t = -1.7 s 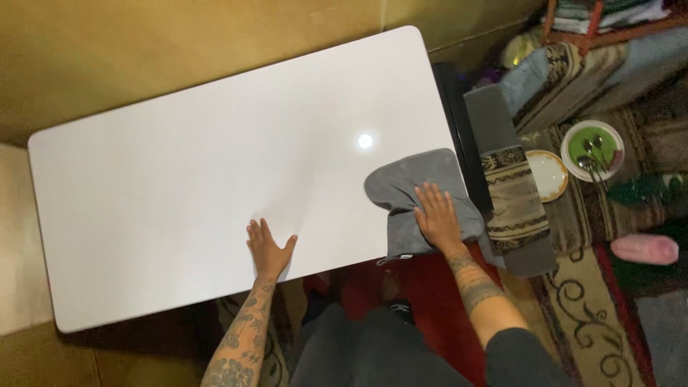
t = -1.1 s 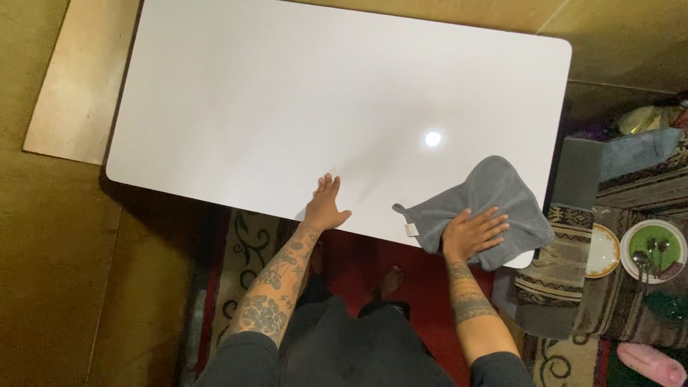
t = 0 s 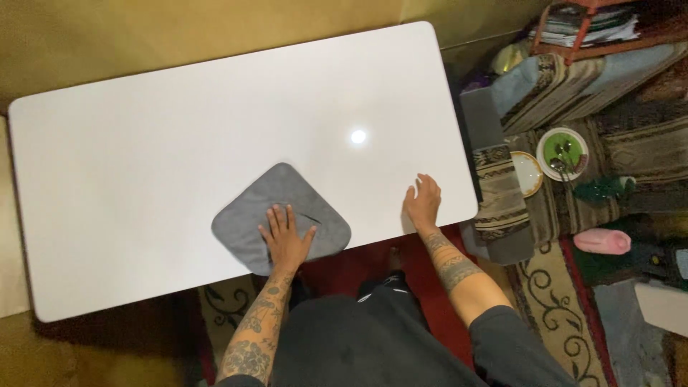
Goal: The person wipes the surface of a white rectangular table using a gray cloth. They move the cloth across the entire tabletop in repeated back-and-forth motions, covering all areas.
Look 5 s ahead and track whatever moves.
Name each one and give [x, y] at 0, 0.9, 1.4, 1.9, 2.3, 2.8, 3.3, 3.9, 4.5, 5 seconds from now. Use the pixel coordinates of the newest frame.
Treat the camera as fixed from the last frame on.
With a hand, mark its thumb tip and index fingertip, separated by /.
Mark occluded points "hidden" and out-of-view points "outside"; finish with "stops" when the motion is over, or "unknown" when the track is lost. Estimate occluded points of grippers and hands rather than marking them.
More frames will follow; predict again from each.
gray cloth: [281, 219] [391, 146] [401, 76] [292, 110] [233, 188] [364, 169] [429, 182] [408, 201] [327, 220] [403, 186]
left hand: [315, 228]/[288, 209] [421, 163]/[410, 133] [435, 83]/[427, 54] [316, 110]/[293, 89] [245, 167]/[214, 176] [383, 155]/[355, 151] [467, 194]/[448, 170] [319, 242]/[286, 236] [299, 254]/[283, 233] [312, 241]/[286, 233]
right hand: [413, 188]/[418, 176] [458, 160]/[448, 159] [445, 151]/[450, 140] [435, 129]/[444, 121] [437, 124]/[443, 119] [475, 187]/[471, 187] [490, 183]/[499, 160] [402, 207]/[421, 184] [315, 235]/[320, 203] [403, 189]/[406, 161]

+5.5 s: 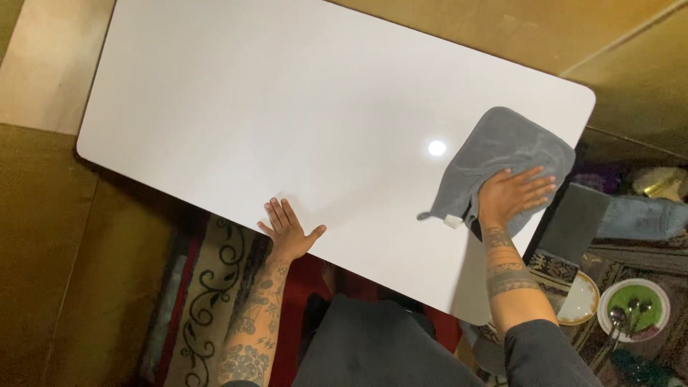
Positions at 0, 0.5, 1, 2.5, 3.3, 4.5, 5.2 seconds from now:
gray cloth: [502, 172] [339, 163] [345, 139] [198, 63] [216, 79] [391, 215] [472, 220]
left hand: [325, 226]/[284, 202] [324, 225]/[282, 199] [319, 237]/[284, 200] [195, 98]/[179, 65] [207, 107]/[195, 60] [354, 232]/[388, 189] [429, 244]/[466, 194]
right hand: [510, 173]/[541, 169] [334, 183]/[340, 144] [339, 142]/[357, 118] [188, 74]/[204, 45] [211, 89]/[229, 67] [386, 226]/[422, 223] [466, 231]/[505, 223]

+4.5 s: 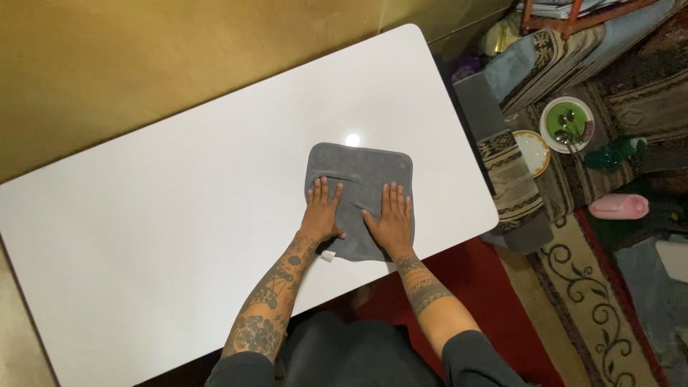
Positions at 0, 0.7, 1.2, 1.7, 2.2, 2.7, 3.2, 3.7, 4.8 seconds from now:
gray cloth: [359, 201] [415, 154] [415, 141] [410, 146] [417, 170] [423, 177] [428, 199] [423, 177] [257, 189]
left hand: [344, 238]/[339, 185] [403, 196]/[395, 140] [408, 185]/[391, 130] [380, 190]/[345, 192] [377, 207]/[339, 213] [383, 207]/[345, 214] [385, 242]/[355, 211] [376, 239]/[352, 210] [265, 279]/[241, 274]
right hand: [362, 212]/[385, 186] [418, 165]/[438, 136] [420, 149]/[433, 119] [417, 157]/[421, 122] [429, 179]/[420, 157] [418, 199]/[417, 167] [430, 223]/[422, 194] [410, 193]/[429, 166] [253, 216]/[247, 188]

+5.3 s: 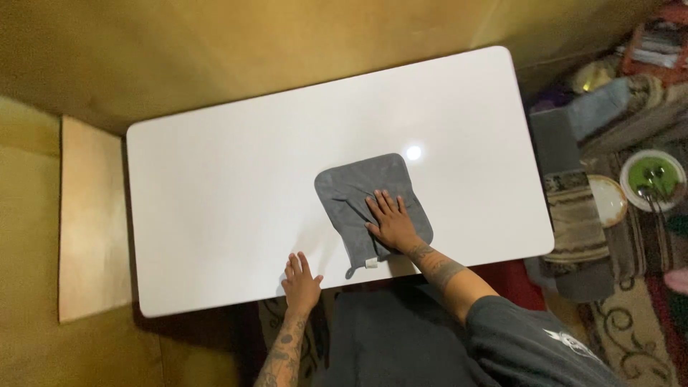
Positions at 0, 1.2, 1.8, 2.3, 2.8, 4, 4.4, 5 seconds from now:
gray cloth: [373, 209] [504, 206] [443, 171] [388, 211] [392, 201] [317, 211] [414, 192] [462, 151]
left hand: [321, 277]/[301, 255] [394, 262]/[361, 230] [396, 263]/[368, 227] [437, 232]/[412, 195] [414, 230]/[405, 196] [353, 195]/[323, 192] [456, 189]/[428, 174] [499, 184]/[492, 152]
right hand: [365, 225]/[367, 199] [482, 209]/[519, 193] [422, 192]/[437, 162] [456, 191]/[454, 176] [459, 192]/[473, 174] [479, 190]/[480, 184] [547, 185]/[553, 170] [549, 129]/[551, 119]

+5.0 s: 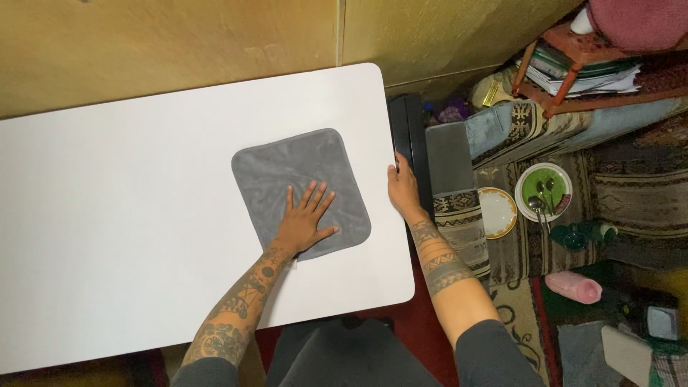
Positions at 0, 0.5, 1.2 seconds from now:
gray cloth: [301, 193] [318, 120] [282, 129]
left hand: [339, 229]/[334, 193] [358, 148]/[357, 121] [320, 140]/[304, 114]
right hand: [392, 166]/[397, 153] [380, 170]/[386, 156] [386, 169]/[388, 168]

